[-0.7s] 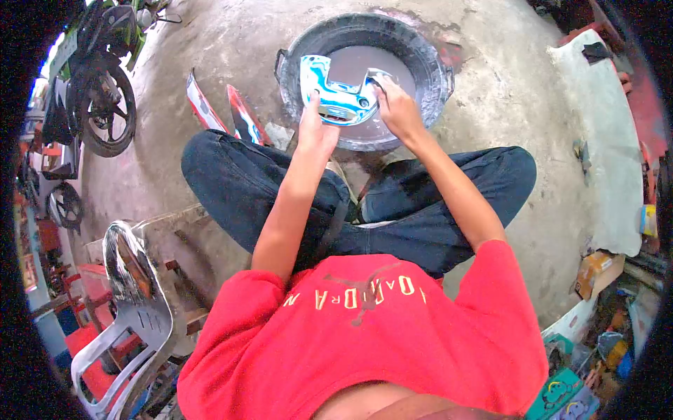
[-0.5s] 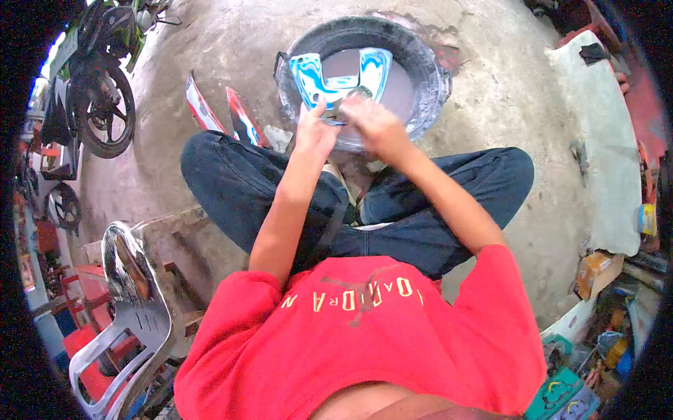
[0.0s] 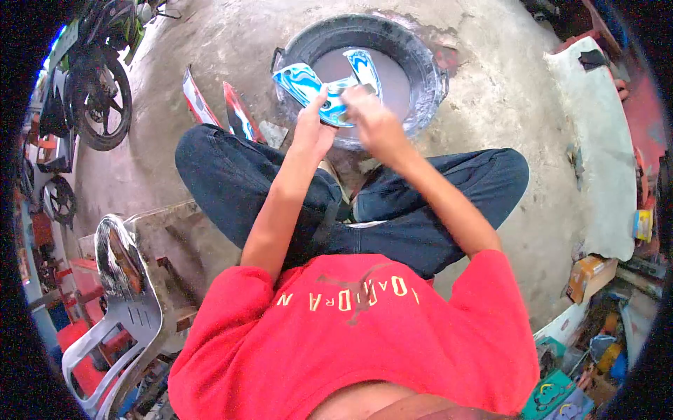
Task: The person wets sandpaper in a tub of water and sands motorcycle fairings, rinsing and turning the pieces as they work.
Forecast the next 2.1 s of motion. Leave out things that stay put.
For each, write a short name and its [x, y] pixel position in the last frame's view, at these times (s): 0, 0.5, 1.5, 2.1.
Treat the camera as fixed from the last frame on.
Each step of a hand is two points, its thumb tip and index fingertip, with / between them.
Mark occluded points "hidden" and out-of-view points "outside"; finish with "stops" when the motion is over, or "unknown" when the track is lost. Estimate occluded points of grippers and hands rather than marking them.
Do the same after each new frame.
dark folded sandpaper: [364, 91] [361, 85] [384, 85] [375, 85]
right hand: [355, 114]/[347, 95] [365, 100]/[360, 85] [378, 88]/[387, 85] [363, 95]/[371, 74]

